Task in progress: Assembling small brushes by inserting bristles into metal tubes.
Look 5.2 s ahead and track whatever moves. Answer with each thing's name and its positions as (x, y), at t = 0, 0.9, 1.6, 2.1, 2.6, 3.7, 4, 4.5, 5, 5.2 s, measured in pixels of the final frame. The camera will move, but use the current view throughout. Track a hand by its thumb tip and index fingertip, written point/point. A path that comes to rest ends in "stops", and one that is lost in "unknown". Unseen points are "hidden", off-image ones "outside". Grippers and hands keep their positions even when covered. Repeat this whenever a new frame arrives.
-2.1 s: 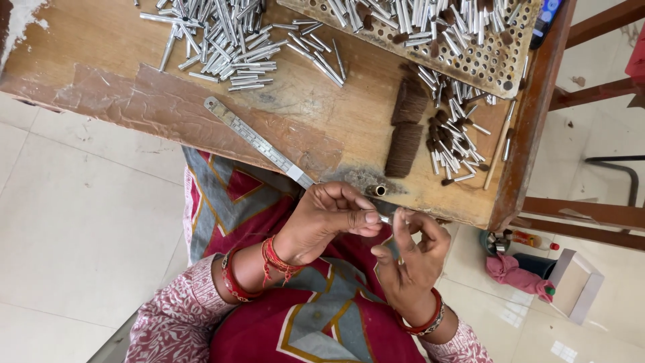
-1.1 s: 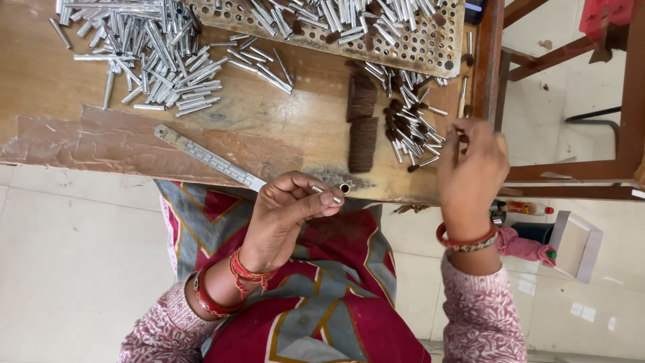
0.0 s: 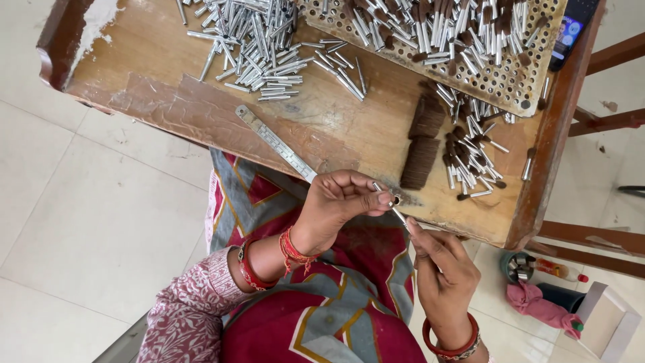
small metal brush tube with bristles: (383, 194) (395, 212) (396, 225) (394, 225) (350, 207) (457, 180) hidden hidden hidden hidden
thin wooden stick: (413, 230) (524, 164) stops
small brass cup mould: (396, 201) (396, 201) (396, 201) (396, 201) (396, 201) (396, 201) (396, 201) (396, 201) (406, 201) (469, 204)
flat bundle of brown bristles: (419, 163) (419, 163) (419, 163) (419, 163) (419, 163) (419, 163) (430, 176) (440, 167) stops
left hand: (378, 196)/(379, 189) (392, 223)/(391, 209) (392, 235)/(391, 225) (383, 246)/(379, 225) (304, 198)/(314, 177) (360, 190)/(363, 173) (420, 166)/(438, 156) (435, 172)/(439, 156) (390, 172)/(396, 160) (385, 167)/(397, 156)
right hand: (418, 243)/(415, 221) (439, 213)/(444, 203) (405, 227)/(406, 220) (391, 236)/(393, 228) (354, 217)/(354, 203) (456, 193)/(464, 180) (469, 198)/(484, 179) (425, 203)/(427, 191) (410, 207)/(413, 194) (462, 207)/(468, 195)

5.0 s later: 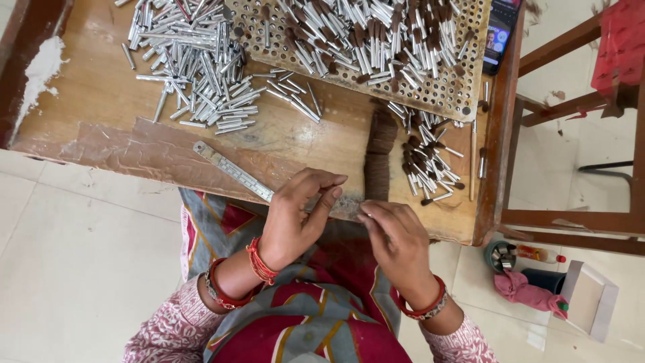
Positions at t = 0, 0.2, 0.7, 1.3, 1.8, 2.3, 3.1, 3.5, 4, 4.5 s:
small brass cup mould: (361, 214) (422, 208) (433, 204) stops
small tuft of brown bristles: hidden hidden hidden hidden hidden hidden (381, 196) (384, 196) (400, 222) (375, 203)
left hand: (336, 190)/(340, 178) (332, 186)/(344, 172) (368, 180)/(360, 145) (353, 211)/(350, 162) (349, 210)/(350, 160) (370, 211)/(368, 162) (372, 204)/(382, 184) (368, 201)/(378, 189) (374, 203)/(381, 164) (365, 190)/(369, 164)
right hand: (365, 219)/(365, 207) (416, 212)/(420, 200) (423, 204)/(412, 150) (388, 235)/(413, 186) (382, 215)/(388, 189) (387, 208)/(387, 181) (385, 207)/(389, 190) (386, 208)/(394, 190) (403, 233)/(412, 220) (378, 216)/(378, 193)

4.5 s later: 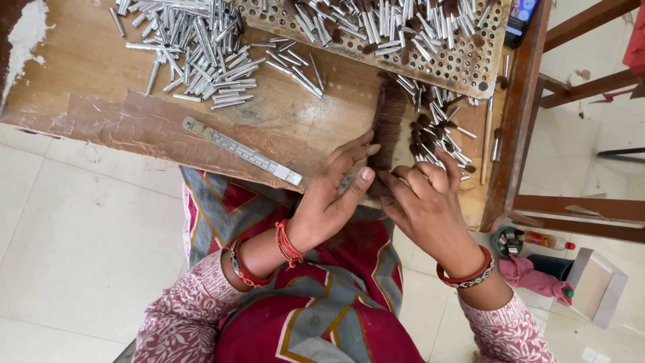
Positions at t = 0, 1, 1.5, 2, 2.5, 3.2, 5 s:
steel ruler: (243, 152) (243, 152) (243, 152) (233, 154) (183, 204) (155, 201) (257, 164)
flat bundle of brown bristles: (381, 159) (388, 163) (380, 166) (386, 151) (397, 154) stops
flat bundle of brown bristles: (391, 109) (392, 109) (394, 107) (403, 91) stops
left hand: (369, 173)/(374, 144) (377, 159)/(369, 108) (347, 162)/(354, 103) (275, 190)/(264, 162) (211, 216)/(209, 199) (179, 205)/(177, 192) (290, 193)/(286, 173)
right hand: (383, 200)/(383, 175) (446, 189)/(423, 128) (435, 204)/(410, 130) (365, 232)/(376, 144) (264, 156)/(278, 97) (272, 181)/(259, 159) unknown

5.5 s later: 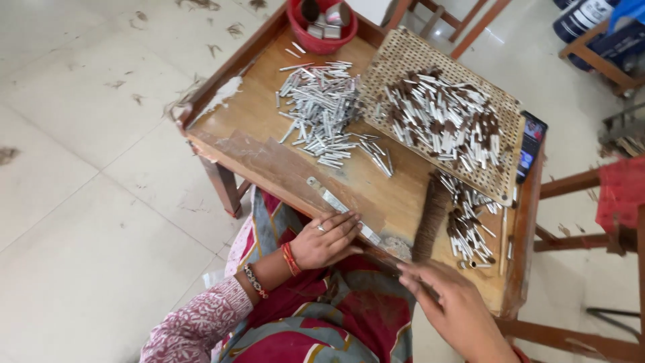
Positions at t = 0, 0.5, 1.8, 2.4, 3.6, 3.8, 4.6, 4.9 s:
steel ruler: (344, 211) (355, 223) (361, 212) (361, 212) (337, 210) stops
flat bundle of brown bristles: (427, 236) (427, 236) (427, 236) (427, 236) (422, 246) stops
left hand: (358, 248)/(361, 225) (369, 259)/(369, 236) (375, 246)/(376, 224) (383, 260)/(384, 231) (416, 261)/(446, 219) (414, 262)/(446, 220) (414, 264)/(449, 231) (415, 261)/(450, 229)
right hand: (403, 283)/(399, 264) (269, 136)/(266, 128) (371, 166)/(375, 162) (456, 242)/(457, 237) (423, 284)/(420, 268) (419, 280)/(420, 273) (422, 284)/(419, 273) (420, 279)/(419, 267)

